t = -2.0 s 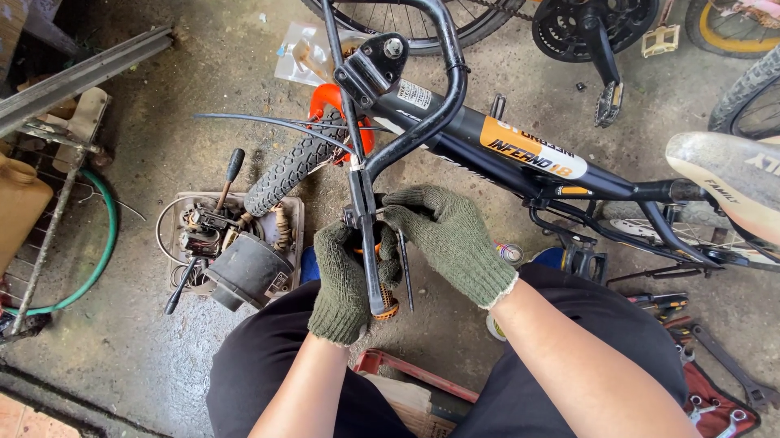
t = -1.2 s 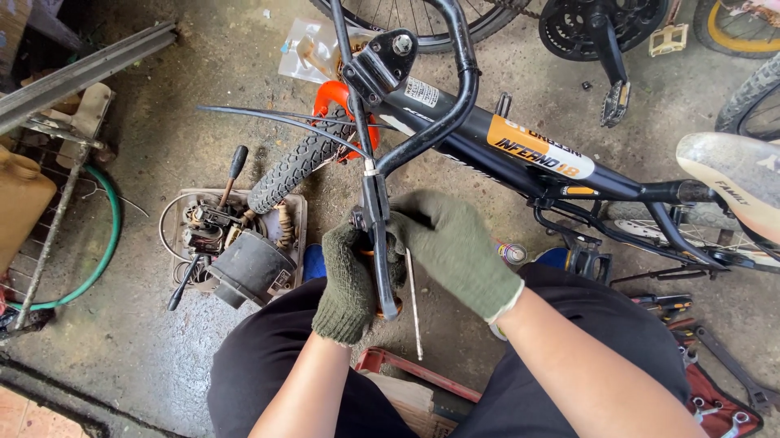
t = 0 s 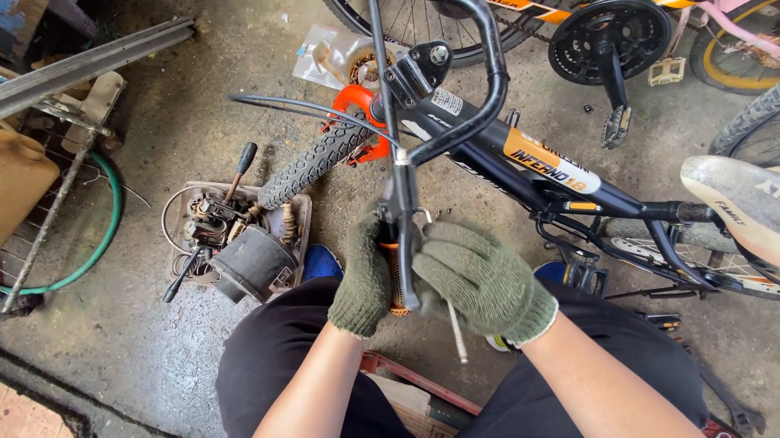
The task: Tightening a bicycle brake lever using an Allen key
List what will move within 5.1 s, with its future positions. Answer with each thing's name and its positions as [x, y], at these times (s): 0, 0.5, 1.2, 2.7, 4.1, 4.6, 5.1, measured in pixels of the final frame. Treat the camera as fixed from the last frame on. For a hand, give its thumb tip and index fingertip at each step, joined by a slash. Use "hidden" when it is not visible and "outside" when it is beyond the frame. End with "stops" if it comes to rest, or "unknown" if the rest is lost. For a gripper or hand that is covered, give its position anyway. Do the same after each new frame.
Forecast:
long silver Allen key: [446, 290] [468, 272] [512, 190] [439, 143] [469, 225] [469, 240] [445, 264]
black bicycle brake lever: [403, 226] [414, 226] [427, 232] [414, 238] [386, 212] [392, 214] [393, 216]
left hand: [374, 218]/[411, 222] [385, 209]/[408, 193] [398, 215]/[414, 195] [406, 232]/[389, 177] [343, 199]/[398, 195] [356, 199]/[397, 218] [374, 199]/[409, 215]
right hand: [416, 301]/[411, 266] [448, 271]/[446, 267] [498, 137]/[507, 172] [447, 75]/[445, 83] [417, 198]/[421, 189] [417, 221]/[421, 198] [420, 236]/[421, 202]

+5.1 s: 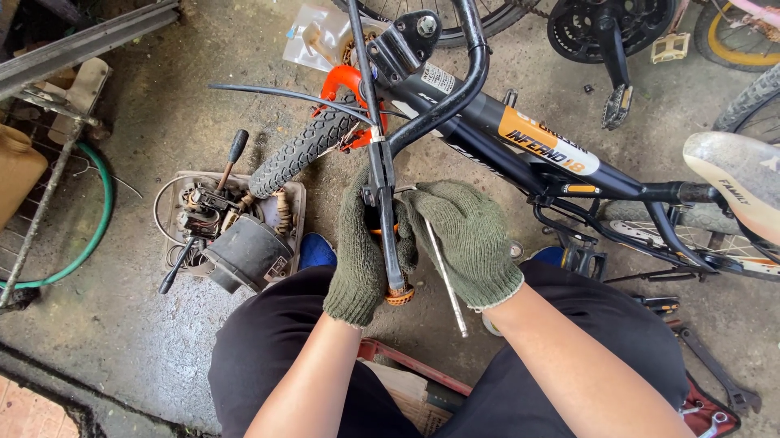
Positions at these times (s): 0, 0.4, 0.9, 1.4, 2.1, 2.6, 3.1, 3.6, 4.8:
long silver Allen key: [439, 255] [426, 262] [434, 259] [435, 254] [440, 250] [414, 270] [453, 266] [446, 244] [442, 251]
black bicycle brake lever: [385, 207] [383, 209] [384, 211] [379, 214] [380, 215] [380, 211] [364, 205] [364, 203] [383, 214]
left hand: [365, 190]/[401, 206] [372, 194]/[400, 210] [374, 198]/[392, 215] [364, 193]/[406, 218] [363, 194]/[403, 207] [360, 195]/[398, 201] [356, 194]/[382, 204] [345, 190]/[384, 195] [333, 201]/[395, 196]
right hand: [413, 227]/[414, 192] [419, 235]/[411, 195] [413, 222]/[405, 200] [416, 219]/[414, 185] [408, 215]/[397, 191] [394, 219]/[399, 181] [424, 221]/[403, 204] [404, 220]/[400, 199] [415, 188]/[408, 190]

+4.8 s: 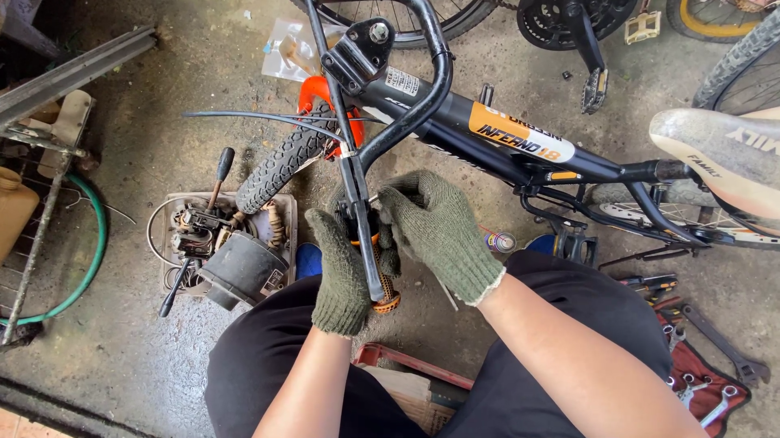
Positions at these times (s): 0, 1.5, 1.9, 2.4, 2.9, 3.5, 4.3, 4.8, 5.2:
long silver Allen key: [420, 253] [432, 272] [421, 277] [420, 277] [413, 266] [461, 213] [399, 168] [398, 136] [395, 122]
black bicycle brake lever: [362, 221] [371, 232] [366, 231] [366, 227] [360, 221] [378, 223] [372, 231] [376, 234] [370, 223]
left hand: [311, 213]/[373, 202] [357, 214]/[377, 202] [372, 215]/[380, 195] [388, 220]/[381, 187] [398, 221]/[375, 175] [398, 230]/[364, 174] [349, 188]/[369, 189] [352, 193]/[364, 208] [381, 218]/[361, 183]
right hand: [388, 193]/[382, 196] [382, 201]/[389, 207] [378, 198]/[380, 209] [401, 205]/[385, 212] [387, 266]/[371, 222] [403, 203]/[405, 203] [402, 124]/[394, 121] [384, 137]/[384, 122] [374, 190]/[379, 182]

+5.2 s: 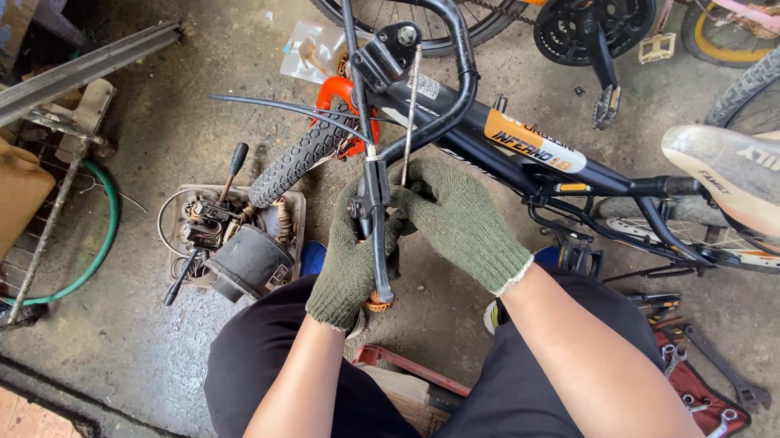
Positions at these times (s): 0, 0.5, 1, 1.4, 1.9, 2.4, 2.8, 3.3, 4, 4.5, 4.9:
long silver Allen key: [409, 122] [413, 136] [425, 243] [432, 243] [413, 267] [422, 270] [432, 240] [397, 264] [496, 256] [493, 244] [471, 233]
black bicycle brake lever: [378, 221] [370, 221] [352, 217] [352, 213] [359, 218] [368, 211] [369, 211] [367, 209] [367, 215] [366, 209] [363, 209]
left hand: [389, 217]/[371, 182] [395, 223]/[374, 184] [378, 253]/[363, 224] [375, 269]/[361, 240] [368, 270]/[354, 243] [363, 261]/[348, 236] [361, 256]/[346, 232] [361, 257]/[346, 231] [398, 219]/[372, 186] [412, 215]/[383, 182] [410, 227]/[384, 178]
right hand: [385, 188]/[390, 180] [401, 185]/[396, 181] [394, 213]/[387, 198] [388, 205]/[387, 184] [405, 238]/[379, 206] [382, 271]/[379, 223] [450, 193]/[415, 191] [373, 403]/[341, 374] [446, 209]/[453, 219] [429, 227]/[427, 218] [429, 212]/[427, 181]

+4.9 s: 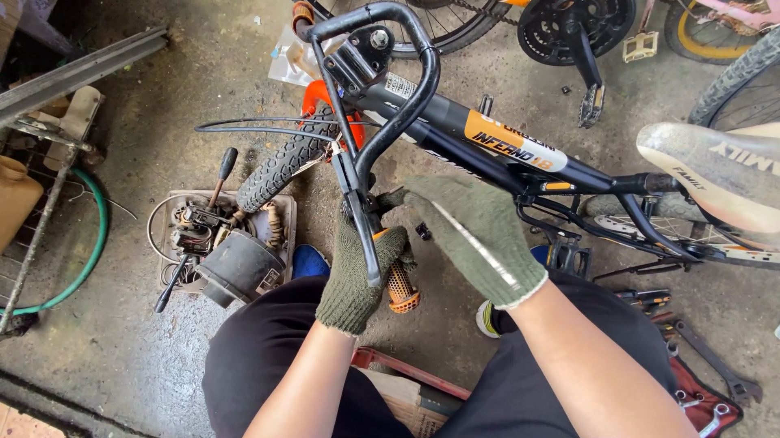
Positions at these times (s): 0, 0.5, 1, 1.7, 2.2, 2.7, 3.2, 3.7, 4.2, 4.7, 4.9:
long silver Allen key: [464, 234] [447, 248] [440, 256] [425, 273] [430, 262] [441, 259] [451, 235] [423, 266] [419, 265] [414, 256] [405, 247]
black bicycle brake lever: [358, 212] [361, 214] [365, 213] [370, 217] [382, 221] [370, 218] [364, 217] [372, 224] [372, 217] [377, 214] [369, 206]
left hand: [404, 228]/[378, 181] [395, 226]/[376, 191] [357, 255]/[348, 231] [360, 257]/[355, 239] [361, 261]/[358, 247] [352, 254]/[352, 242] [351, 253]/[355, 245] [353, 255]/[359, 250] [347, 259]/[357, 256] [332, 250]/[345, 250] [328, 248]/[342, 249]
right hand: [423, 214]/[421, 184] [402, 206]/[391, 186] [401, 208]/[395, 185] [391, 241]/[383, 208] [395, 209]/[385, 189] [407, 219]/[394, 189] [398, 206]/[386, 191] [405, 214]/[385, 195] [396, 219]/[380, 187] [408, 276]/[395, 247] [386, 254]/[385, 232]

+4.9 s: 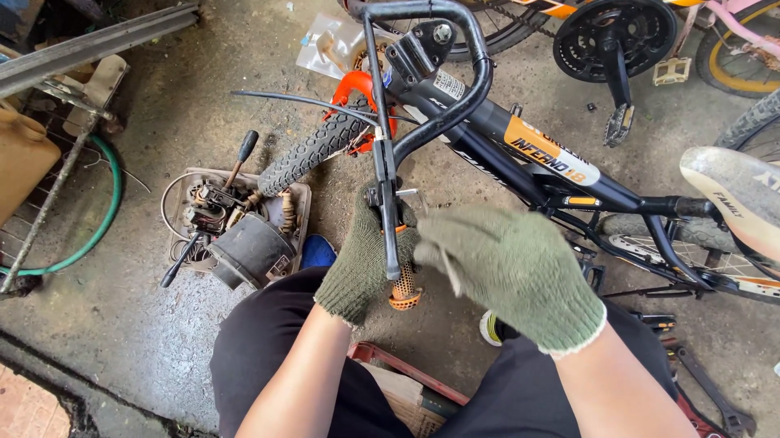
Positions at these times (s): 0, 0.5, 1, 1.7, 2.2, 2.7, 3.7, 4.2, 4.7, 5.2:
long silver Allen key: [440, 246] [429, 120] [431, 119] [427, 114] [444, 124] [471, 188] [464, 243] [447, 251] [445, 258] [442, 250]
black bicycle brake lever: [388, 203] [392, 212] [396, 216] [398, 214] [400, 214] [383, 211] [375, 202] [376, 197] [377, 197] [389, 198]
left hand: [344, 240]/[356, 243] [348, 226]/[361, 232] [343, 218]/[358, 226] [365, 192]/[386, 206] [372, 182]/[394, 198] [373, 188]/[393, 220] [355, 249]/[367, 269] [354, 259]/[364, 275] [355, 256]/[361, 268] [357, 259]/[362, 265]
right hand: [420, 251]/[422, 229] [417, 108]/[416, 113] [411, 166]/[415, 161] [405, 164]/[404, 163] [416, 159]/[411, 152] [443, 165]/[431, 155] [413, 213]/[418, 192] [418, 219]/[406, 205] [421, 231]/[401, 208] [441, 211]/[419, 182]

